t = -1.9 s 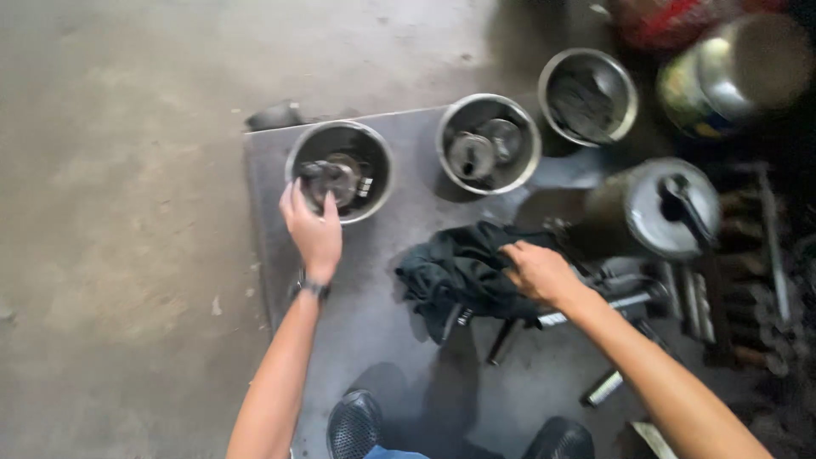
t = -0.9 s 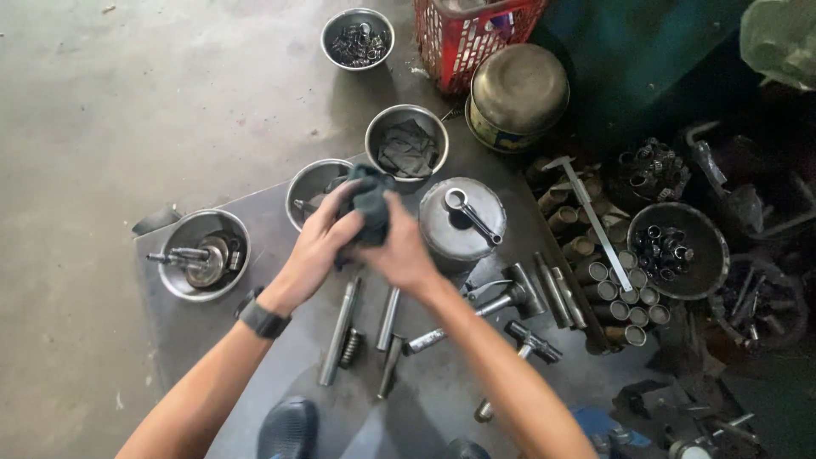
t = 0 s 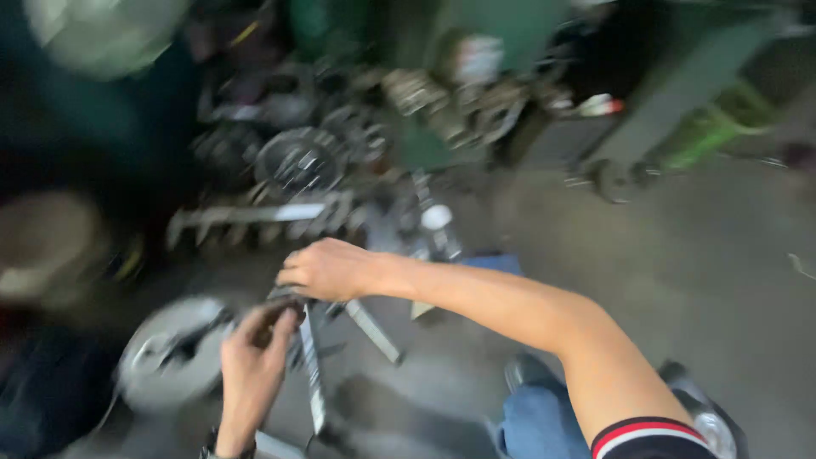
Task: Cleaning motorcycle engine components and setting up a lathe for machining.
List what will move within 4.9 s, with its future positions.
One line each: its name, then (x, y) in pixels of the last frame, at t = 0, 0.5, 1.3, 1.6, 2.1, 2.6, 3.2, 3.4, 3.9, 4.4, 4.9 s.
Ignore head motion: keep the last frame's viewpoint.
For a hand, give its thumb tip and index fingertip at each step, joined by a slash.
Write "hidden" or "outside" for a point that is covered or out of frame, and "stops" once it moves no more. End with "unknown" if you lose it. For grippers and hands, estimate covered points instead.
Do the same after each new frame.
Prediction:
white plastic tube of bearings: hidden (667, 32) outside outside (775, 74) (545, 405) outside outside (444, 387) (447, 358) (478, 322)
small needle roller bearing: hidden hidden hidden hidden hidden hidden hidden hidden (410, 260) (398, 272) (411, 249)
left hand: (290, 316)/(292, 307) (514, 198)/(512, 188) unknown
right hand: (301, 292)/(286, 285) (579, 122)/(575, 119) (600, 32)/(594, 42) (646, 8)/outside (623, 124)/(617, 87) (413, 289)/(401, 281) (323, 348)/(327, 378) (327, 381)/(325, 406) (401, 234)/(394, 271) (408, 247)/(390, 282) (404, 191)/(416, 225)

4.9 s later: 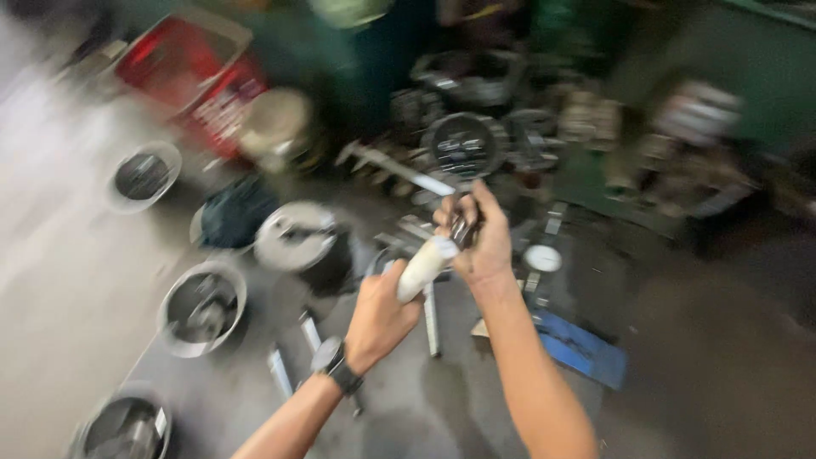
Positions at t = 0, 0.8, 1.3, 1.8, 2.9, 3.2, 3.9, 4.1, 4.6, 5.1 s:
white plastic tube of bearings: (425, 268) outside outside outside hidden hidden hidden hidden hidden hidden
steel connecting rod: (306, 232) (306, 232) (306, 232) (306, 232) (342, 291) (356, 278) (395, 297) stops
small needle roller bearing: (462, 227) hidden hidden (694, 286) hidden hidden hidden hidden hidden hidden
left hand: (418, 294)/(411, 283) outside unknown
right hand: (490, 182)/(477, 210) outside outside (672, 287)/(672, 276) (374, 310)/(373, 306) (470, 207)/(471, 201) (469, 195)/(479, 182) (497, 185)/(500, 179) (470, 215)/(474, 212) (438, 235)/(436, 237)

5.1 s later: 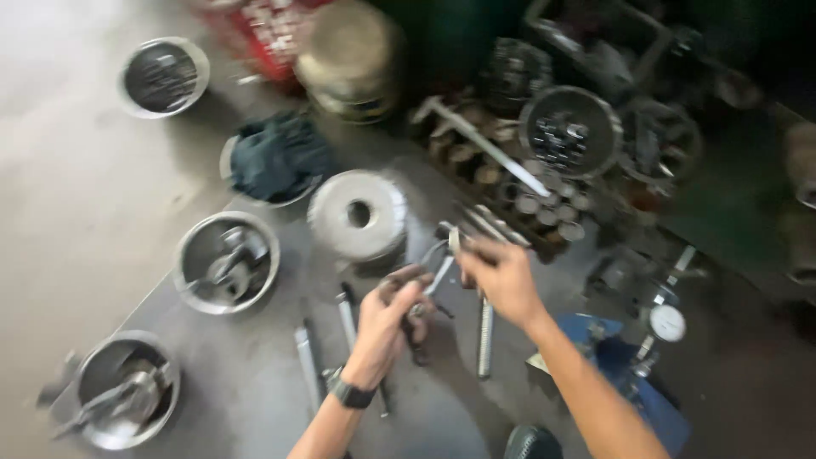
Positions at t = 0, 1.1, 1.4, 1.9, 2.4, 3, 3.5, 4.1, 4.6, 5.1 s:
steel connecting rod: (412, 326) (371, 320) (379, 318) (390, 318) (398, 310) (399, 309) (406, 314) (414, 295) hidden hidden
steel crank pin: (474, 250) (443, 295) (430, 309) (424, 310) (425, 308) (419, 312) (419, 306) (463, 245) hidden hidden
small needle roller bearing: hidden (397, 284) (411, 292) (421, 298) (420, 297) (413, 302) (412, 299) (441, 273) hidden hidden
left hand: (411, 285)/(416, 267) (396, 295)/(404, 272) (412, 306)/(415, 278) (422, 309)/(419, 293) (392, 296)/(399, 264) (404, 306)/(405, 271) (400, 301)/(404, 275) (418, 276)/(443, 310) unknown
right hand: (463, 254)/(458, 254) (456, 295)/(455, 268) (445, 312)/(445, 284) (435, 316)/(431, 291) (432, 314)/(434, 288) (427, 315)/(429, 290) (423, 311)/(423, 291) (454, 297)/(432, 257) unknown

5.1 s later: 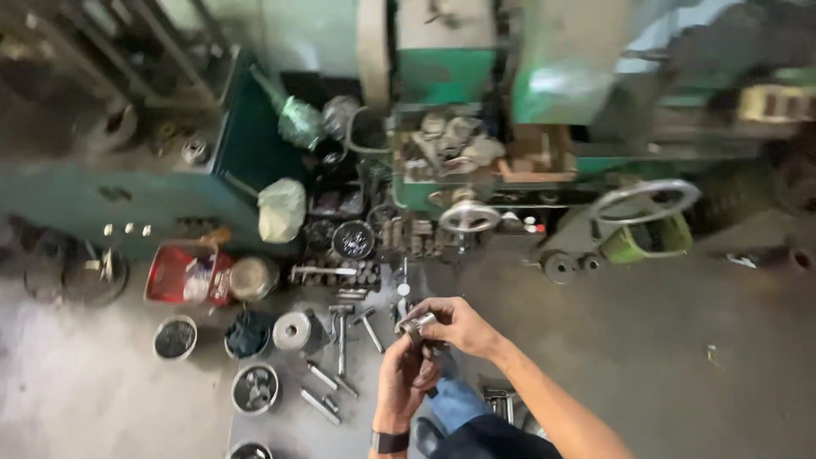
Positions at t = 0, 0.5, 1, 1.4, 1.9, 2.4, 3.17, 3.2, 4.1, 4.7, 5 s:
steel connecting rod: (416, 342) (451, 270) (467, 174) (466, 167) (486, 122) (611, 48) (630, 22) (618, 30) outside outside outside
steel crank pin: (425, 320) (468, 221) (519, 95) (483, 3) outside stops
curved green and beige chuck guard: (567, 57) (567, 57) (567, 57) (567, 57) (567, 57) (567, 57) (567, 57) (567, 57) outside outside outside
left hand: (404, 333)/(425, 353) (438, 253)/(453, 276) (452, 170)/(465, 170) (469, 165)/(468, 159) (495, 121)/(492, 113) (614, 50)/(619, 44) (639, 24)/(639, 16) (629, 34)/(627, 18) outside outside outside
right hand: (419, 331)/(408, 320) (455, 249)/(446, 243) (500, 139)/(494, 128) (453, 53)/(452, 39) (448, 28)/(442, 5) outside outside outside (663, 20)/(634, 16) (611, 76)/(601, 71) (609, 68)/(598, 70)

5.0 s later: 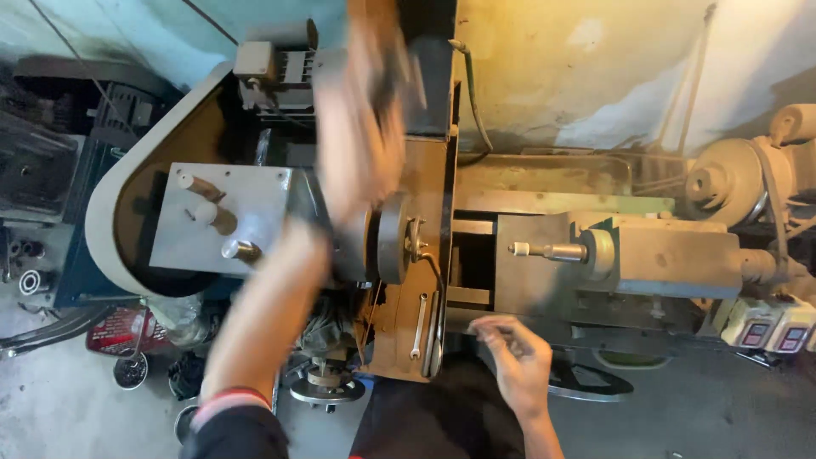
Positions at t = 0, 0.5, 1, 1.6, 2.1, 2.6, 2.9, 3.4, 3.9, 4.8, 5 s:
steel connecting rod: (398, 83) (437, 318) (428, 314) (429, 314) (429, 320) (423, 325) (420, 332) (411, 339) (400, 336) (352, 282) (359, 291)
left hand: (420, 174)/(425, 156) (447, 314)/(451, 322) (440, 318)/(444, 311) (421, 331)/(431, 319) (420, 332)/(432, 337) (424, 336)/(416, 318) (420, 345)/(411, 325) (413, 355)/(407, 332) (399, 353)/(390, 335) (354, 288)/(356, 269) (360, 299)/(362, 281)
right hand: (492, 328)/(483, 318) (429, 248)/(431, 243) (417, 254)/(423, 250) (453, 316)/(439, 288) (448, 316)/(437, 295) (459, 320)/(464, 333) (448, 328)/(446, 304) (441, 294)/(423, 281) (425, 302)/(409, 289) (415, 330)/(401, 331) (411, 327)/(401, 328)

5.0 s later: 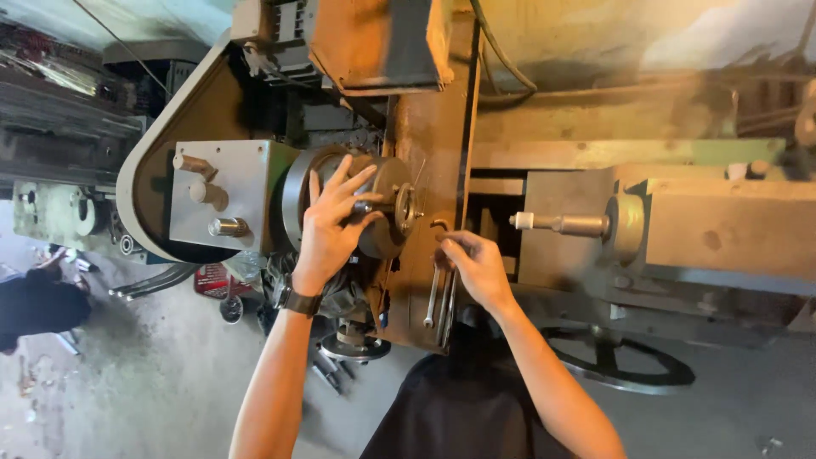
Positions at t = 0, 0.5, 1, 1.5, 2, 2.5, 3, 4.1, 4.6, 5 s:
steel clamp ring with bolts: (405, 208) (422, 199) (431, 192) (428, 195) (424, 195) (422, 199) (425, 212) hidden (409, 190) (412, 183)
left hand: (376, 215)/(377, 197) (376, 217)/(378, 202) (377, 219)/(378, 202) (375, 221)/(376, 205) (371, 217)/(367, 202) (368, 221)/(366, 207) (414, 183)/(408, 167) (417, 187)/(416, 177) (407, 204)/(405, 188) (408, 202)/(406, 180)
right hand: (445, 243)/(438, 240) (399, 241)/(414, 179) (401, 242)/(414, 175) (398, 244)/(409, 178) (394, 244)/(405, 180) (394, 245)/(404, 182) (395, 236)/(409, 179) (398, 219)/(410, 174) (399, 204)/(409, 153) (398, 203)/(410, 149)

